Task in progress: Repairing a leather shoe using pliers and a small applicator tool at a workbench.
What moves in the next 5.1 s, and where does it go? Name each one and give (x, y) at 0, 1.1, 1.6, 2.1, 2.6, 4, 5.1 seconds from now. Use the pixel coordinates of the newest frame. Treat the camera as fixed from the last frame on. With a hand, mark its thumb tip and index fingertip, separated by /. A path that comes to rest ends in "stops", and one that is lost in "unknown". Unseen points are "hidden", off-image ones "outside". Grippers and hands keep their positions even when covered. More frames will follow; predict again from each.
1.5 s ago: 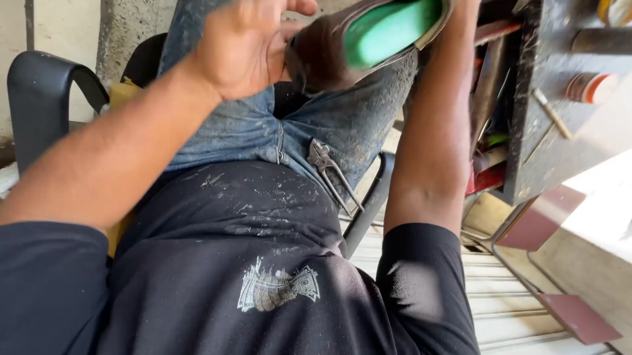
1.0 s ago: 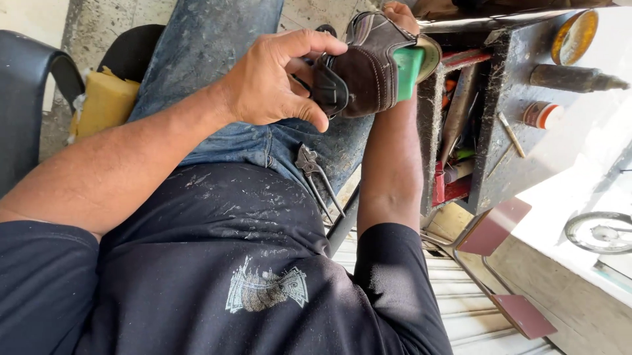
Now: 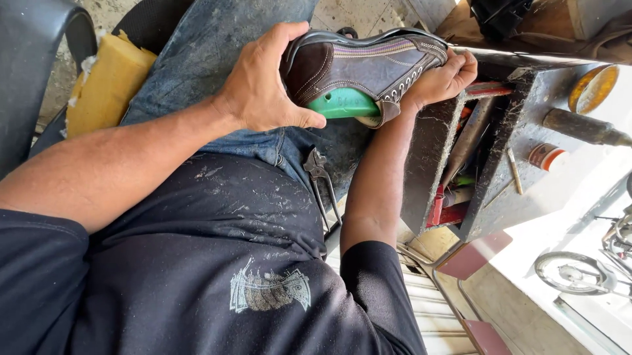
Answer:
brown leather shoe on a green last: (360, 75) (384, 104) (398, 123) (398, 127) (406, 132) (399, 137) (394, 140)
left hand: (321, 121)/(304, 23) (301, 149)/(324, 81) (360, 133)/(412, 56) (394, 147)/(436, 98) (401, 152)/(435, 114) (409, 156)/(431, 120) (406, 169)/(420, 134)
right hand: (465, 60)/(466, 54) (512, 87)/(506, 81) (457, 94)/(461, 85) (478, 116)/(475, 115) (481, 125)/(476, 123) (473, 142)/(475, 139) (424, 135)/(446, 127)

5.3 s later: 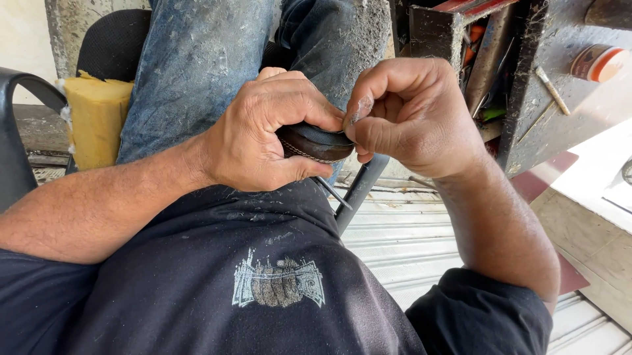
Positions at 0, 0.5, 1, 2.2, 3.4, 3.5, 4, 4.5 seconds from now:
metal cobbler's pliers: (334, 193) (334, 193) (315, 172) (410, 120) (393, 137) (430, 119) (406, 132) (395, 135)
left hand: (336, 173)/(342, 130) (336, 172)/(336, 131) (326, 169)/(328, 122) (329, 164)/(330, 117) (333, 171)/(334, 117) (336, 168)/(336, 115) (330, 167)/(331, 117) (337, 166)/(336, 111)
right hand: (343, 129)/(359, 119) (333, 133)/(349, 119) (317, 187)/(331, 174) (425, 186)/(436, 110) (431, 189)/(441, 122) (435, 190)/(447, 122) (424, 192)/(434, 124) (430, 186)/(440, 120)

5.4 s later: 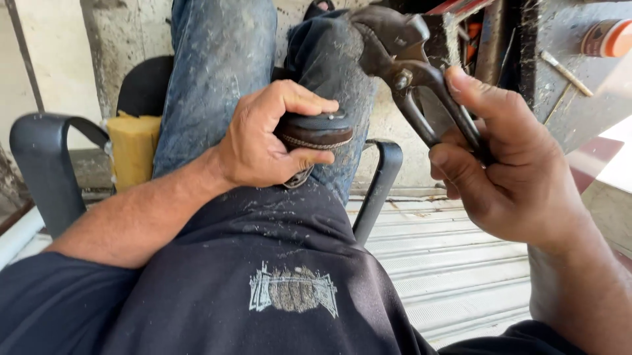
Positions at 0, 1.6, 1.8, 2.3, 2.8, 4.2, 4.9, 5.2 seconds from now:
brown leather shoe on a green last: (313, 134) (237, 44) (304, 84) (311, 173) (289, 181) (301, 172) (300, 170) (308, 159)
metal cobbler's pliers: (417, 87) (340, 205) stops
left hand: (336, 163)/(318, 109) outside (176, 58)/(155, 8) (273, 230)/(288, 91) (295, 250)/(300, 132) (273, 192)/(320, 128) (320, 223)/(313, 129) (327, 211)/(328, 118)
right hand: (431, 166)/(431, 96) (339, 147)/(371, 70) (382, 193)/(446, 72) (304, 231)/(363, 136) (289, 241)/(342, 146) (274, 197)/(336, 186) (296, 184)/(330, 182) (293, 185)/(341, 166)

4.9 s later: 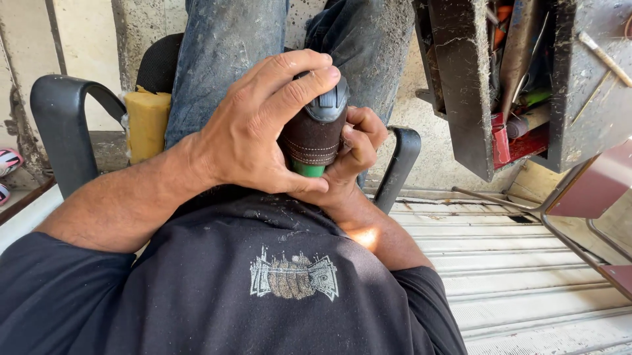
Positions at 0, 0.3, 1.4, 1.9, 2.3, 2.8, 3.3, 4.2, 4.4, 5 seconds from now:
brown leather shoe on a green last: (316, 125) (325, 113) (346, 90) (347, 86) (352, 91) (332, 113) (331, 122) stops
left hand: (335, 188)/(332, 75) (342, 174)/(348, 65) (341, 148)/(363, 41) (345, 146)/(363, 37) (359, 147)/(376, 41) (344, 171)/(345, 81) (345, 177)/(339, 100) stops
right hand: (311, 143)/(347, 139) (308, 143)/(360, 122) (575, 67)/(589, 62) (598, 26)/(598, 29) unknown

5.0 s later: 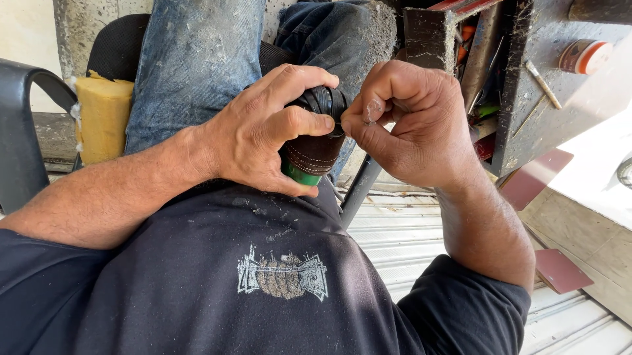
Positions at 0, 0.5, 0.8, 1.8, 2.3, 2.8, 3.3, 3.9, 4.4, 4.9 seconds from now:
brown leather shoe on a green last: (314, 140) (315, 140) (314, 141) (312, 145) (314, 146) (314, 142) (315, 146) (316, 141) (316, 124) (294, 22)
metal cobbler's pliers: (340, 185) (340, 185) (340, 185) (425, 181) (415, 152) (410, 135) (403, 139) (383, 144) (392, 143) (350, 179)
left hand: (326, 193)/(329, 124) (326, 192)/(329, 123) (324, 196)/(326, 123) (314, 197)/(342, 96) (327, 194)/(345, 101) (325, 193)/(341, 98) (326, 195)/(347, 101) (328, 190)/(349, 95) (322, 179)/(345, 73) outside
right hand: (344, 118)/(378, 120) (356, 113)/(365, 123) (343, 115)/(374, 119) (394, 212)/(392, 189) (390, 208)/(431, 160) (382, 204)/(404, 155) (369, 200)/(399, 154) (374, 193)/(397, 154) (372, 183)/(394, 158) (332, 158)/(369, 122)

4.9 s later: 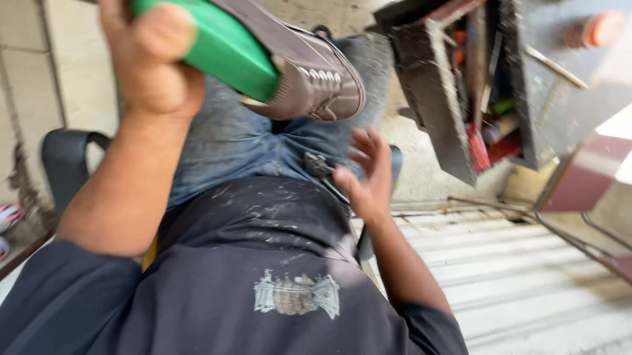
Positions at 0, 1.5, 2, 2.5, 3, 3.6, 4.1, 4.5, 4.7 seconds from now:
brown leather shoe on a green last: (262, 57) (281, 80) (298, 170) (290, 126) (266, 134) (287, 148) (272, 143) (285, 117) (289, 118)
thin applicator stick: (549, 102) (570, 95) (526, 103) (461, 114) (356, 132) (382, 175) (377, 159) (368, 117) (365, 120)
left hand: (198, 27)/outside (249, 59)/(274, 61) (286, 209)/(301, 128) (273, 159)/(286, 80) (302, 154)/(297, 99) (313, 176)/(303, 127) (303, 162)/(299, 110) (306, 120)/(306, 68) (309, 124)/(308, 75)
right hand: (331, 172)/(363, 134) (534, 132)/(540, 107) (368, 170)/(367, 131) (312, 136)/(327, 78) (312, 155)/(324, 95) (338, 175)/(368, 183) (359, 137)/(358, 126) (313, 125)/(356, 95) (317, 125)/(355, 107)

